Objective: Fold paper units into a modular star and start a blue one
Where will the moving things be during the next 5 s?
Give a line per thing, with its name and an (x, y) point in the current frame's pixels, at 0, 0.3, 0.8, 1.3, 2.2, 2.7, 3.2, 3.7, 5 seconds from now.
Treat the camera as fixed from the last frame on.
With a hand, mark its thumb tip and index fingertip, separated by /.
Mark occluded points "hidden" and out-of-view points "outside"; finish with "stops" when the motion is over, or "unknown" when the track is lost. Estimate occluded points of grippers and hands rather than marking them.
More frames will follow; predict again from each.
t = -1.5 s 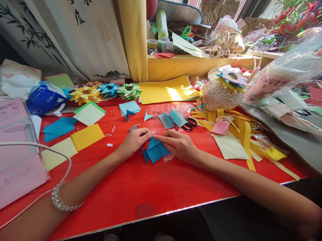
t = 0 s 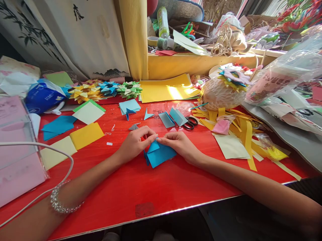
blue origami paper: (159, 153) (162, 146) (164, 132) (162, 134) (159, 141) (158, 142) (158, 144) (159, 144) (161, 127)
left hand: (156, 135)/(155, 140) (156, 133)/(154, 138) (156, 132)/(153, 132) (157, 134)/(154, 136) (154, 131)/(152, 137) (154, 130)/(153, 135) (156, 132)/(155, 136) (155, 132)/(154, 138) (153, 128)/(151, 130)
right hand: (159, 140)/(167, 148) (163, 133)/(165, 138) (161, 135)/(164, 117) (164, 131)/(162, 131) (166, 135)/(155, 129) (165, 138)/(154, 136) (161, 134)/(157, 142) (161, 134)/(159, 143) (165, 126)/(162, 126)

